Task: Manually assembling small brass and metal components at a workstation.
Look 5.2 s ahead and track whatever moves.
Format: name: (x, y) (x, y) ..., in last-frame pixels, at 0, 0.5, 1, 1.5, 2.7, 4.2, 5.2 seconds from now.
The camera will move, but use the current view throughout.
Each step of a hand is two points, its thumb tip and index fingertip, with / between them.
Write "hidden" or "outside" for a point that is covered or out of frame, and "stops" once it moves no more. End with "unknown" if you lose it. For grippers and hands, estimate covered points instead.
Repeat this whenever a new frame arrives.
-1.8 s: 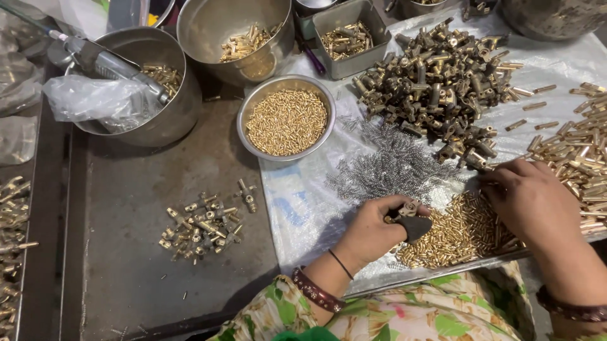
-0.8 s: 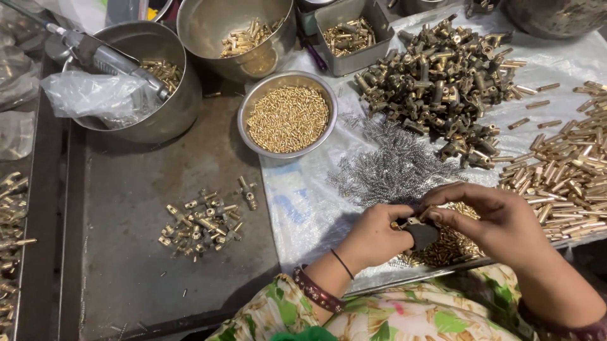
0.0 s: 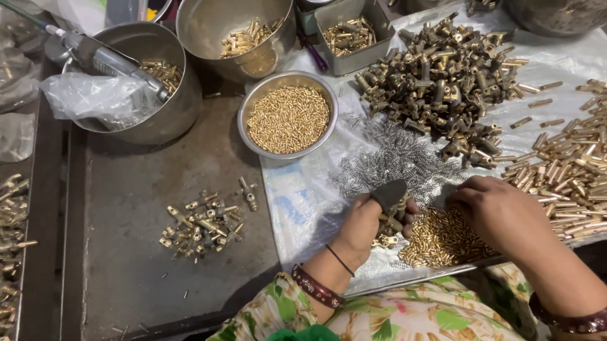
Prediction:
bunch of brass valve fittings: (392, 224) (389, 226) (395, 229) (317, 196) (207, 168) stops
bunch of brass valve fittings: hidden hidden hidden hidden (389, 211) (404, 209) (401, 206)
left hand: (391, 190)/(411, 206) (386, 189)/(403, 198) (396, 188)/(414, 201) (296, 167)/(330, 177) (403, 222)/(412, 208) (405, 230)/(417, 212) (407, 223)/(423, 208)
right hand: (465, 211)/(450, 199) (423, 210)/(419, 195) (426, 214)/(426, 205) (509, 174)/(513, 165) (460, 185)/(462, 174) (434, 221)/(426, 211) (503, 163)/(510, 154)

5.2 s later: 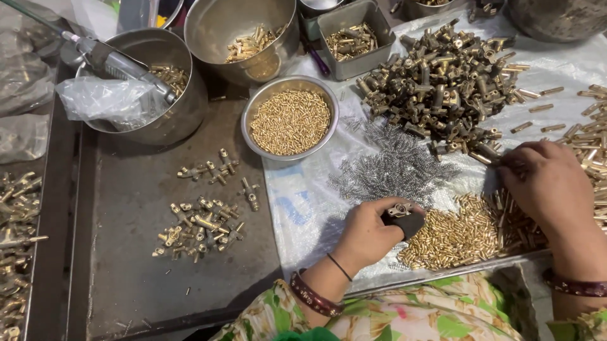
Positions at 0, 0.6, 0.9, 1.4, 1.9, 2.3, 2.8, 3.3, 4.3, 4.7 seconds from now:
bunch of brass valve fittings: (399, 210) (409, 223) (406, 238) (395, 229) (394, 222) (391, 226) (398, 228) (398, 235) (403, 228) (398, 217)
dark brass valve body: (487, 152) (487, 152) (487, 152) (487, 152) (487, 152) (487, 152) (487, 152) (489, 147) (403, 226) (400, 213)
short brass rod: (498, 165) (420, 212) hidden hidden hidden hidden hidden hidden hidden hidden
left hand: (405, 228)/(422, 213) (407, 241)/(413, 220) (415, 235)/(417, 233) (400, 212)/(414, 221) (397, 194)/(411, 221) (385, 194)/(400, 213) (398, 202)/(410, 223) (401, 218)/(418, 212) (412, 242)/(419, 222) (409, 228)/(418, 214)
right hand: (502, 169)/(510, 160) (437, 209)/(429, 199) (434, 223)/(426, 201) (459, 209)/(458, 195) (454, 204)/(460, 193) (408, 224)/(408, 210) (423, 219)/(424, 205) (490, 156)/(497, 144) (424, 229)/(420, 215) (482, 169)/(483, 155)

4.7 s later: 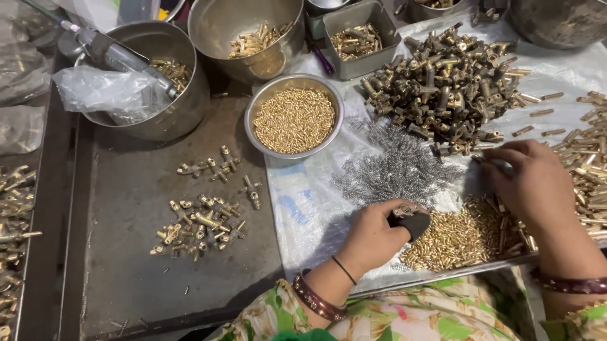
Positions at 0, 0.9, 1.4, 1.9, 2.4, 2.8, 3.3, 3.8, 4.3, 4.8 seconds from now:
bunch of brass valve fittings: (402, 215) (407, 223) (405, 238) (400, 231) (394, 225) (394, 224) (395, 225) (392, 231) stops
short brass rod: (480, 159) (417, 214) hidden hidden hidden hidden hidden hidden hidden hidden
left hand: (414, 226)/(423, 212) (408, 239)/(416, 218) (416, 216)/(425, 229) (403, 209)/(416, 218) (402, 195)/(413, 222) (398, 191)/(412, 216) (402, 198)/(410, 218) (390, 203)/(403, 210) (389, 202)/(404, 209) (389, 194)/(406, 209)
right hand: (487, 169)/(488, 154) (429, 215)/(428, 201) (462, 193)/(455, 180) (464, 203)/(465, 192) (462, 201)/(466, 190) (445, 217)/(441, 206) (443, 213)/(443, 201) (416, 224)/(415, 211) stops

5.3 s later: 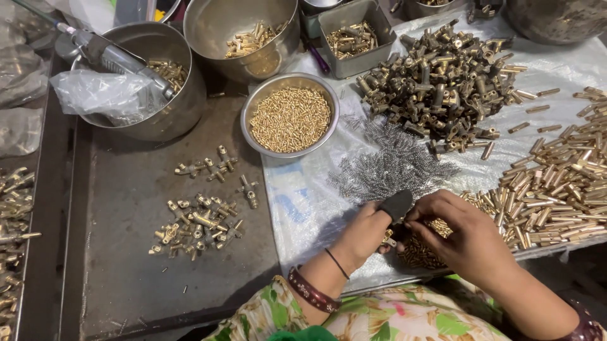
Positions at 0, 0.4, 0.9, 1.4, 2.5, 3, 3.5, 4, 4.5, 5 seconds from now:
bunch of brass valve fittings: (391, 236) (395, 239) (391, 219) (392, 218) (392, 213) (397, 219) (402, 227) (396, 238) (393, 234) (388, 228)
dark brass valve body: (488, 134) (494, 141) (390, 205) (397, 211) (397, 206) (402, 215) (407, 224) hidden hidden hidden
short brass rod: (487, 151) (487, 151) (487, 151) (487, 151) (489, 151) (430, 198) (416, 218) hidden hidden hidden
left hand: (397, 203)/(409, 219) (406, 215)/(415, 231) (408, 215)/(414, 206) (404, 229)/(416, 216) (403, 221)/(414, 204) (405, 229)/(408, 214) (408, 241)/(410, 226) (405, 220)/(414, 218) (397, 218)/(407, 213) (394, 191)/(406, 217)
right hand: (415, 229)/(418, 217) (495, 141)/(497, 126) (451, 200)/(449, 187) (437, 197)/(445, 186) (487, 156)/(500, 148) (443, 196)/(437, 187) (429, 217)/(417, 212) (487, 199)/(482, 184) (464, 206)/(462, 195) (465, 203)/(467, 192)

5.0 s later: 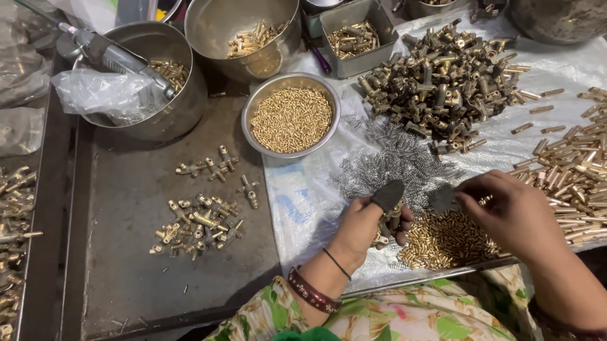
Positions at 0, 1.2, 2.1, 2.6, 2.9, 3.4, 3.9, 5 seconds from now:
bunch of brass valve fittings: (389, 226) (395, 237) (395, 209) (396, 212) (394, 209) (395, 210) (392, 208) (401, 210)
dark brass valve body: hidden (462, 147) (402, 201) (401, 208) (399, 205) (400, 206) (396, 203) (405, 206)
left hand: (394, 189)/(407, 215) (410, 220)/(416, 217) (406, 215)/(410, 201) (410, 220)/(413, 207) (408, 220)/(419, 204) (405, 224)/(416, 208) (406, 221)/(414, 206) (410, 222)/(422, 205)
right hand: (465, 201)/(468, 190) (451, 152)/(459, 139) (461, 173)/(453, 160) (475, 176)/(473, 160) (443, 210)/(438, 196) (441, 216)/(433, 200) (450, 194)/(440, 198) (482, 151)/(487, 141)

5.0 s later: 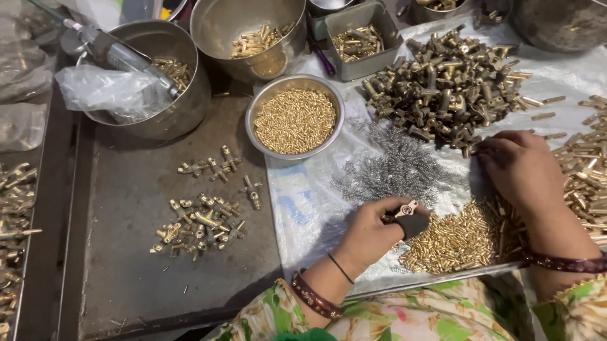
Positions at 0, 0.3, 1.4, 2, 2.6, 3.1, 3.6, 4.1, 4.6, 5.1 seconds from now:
bunch of brass valve fittings: (402, 214) (404, 220) (403, 233) (387, 222) (389, 226) (388, 233) (390, 239) (298, 228) (195, 215) (195, 215)
dark brass valve body: hidden hidden hidden hidden hidden hidden hidden hidden (465, 151) (375, 197)
short brass rod: (479, 149) (469, 176) hidden hidden hidden hidden hidden hidden hidden hidden
left hand: (411, 226)/(424, 209) (416, 233)/(427, 221) (413, 218)/(425, 226) (390, 197)/(406, 211) (390, 190)/(408, 209) (386, 201)/(398, 204) (400, 208)/(413, 215) (303, 212)/(315, 193) (322, 218)/(319, 181) (378, 220)/(387, 191)
right hand: (483, 157)/(488, 147) (475, 181)/(471, 168) (488, 191)/(481, 180) (489, 197)/(490, 184) (469, 188)/(473, 179) (418, 221)/(414, 205) (416, 230)/(421, 217) (444, 213)/(445, 202) (471, 157)/(471, 143) (408, 245)/(394, 227)

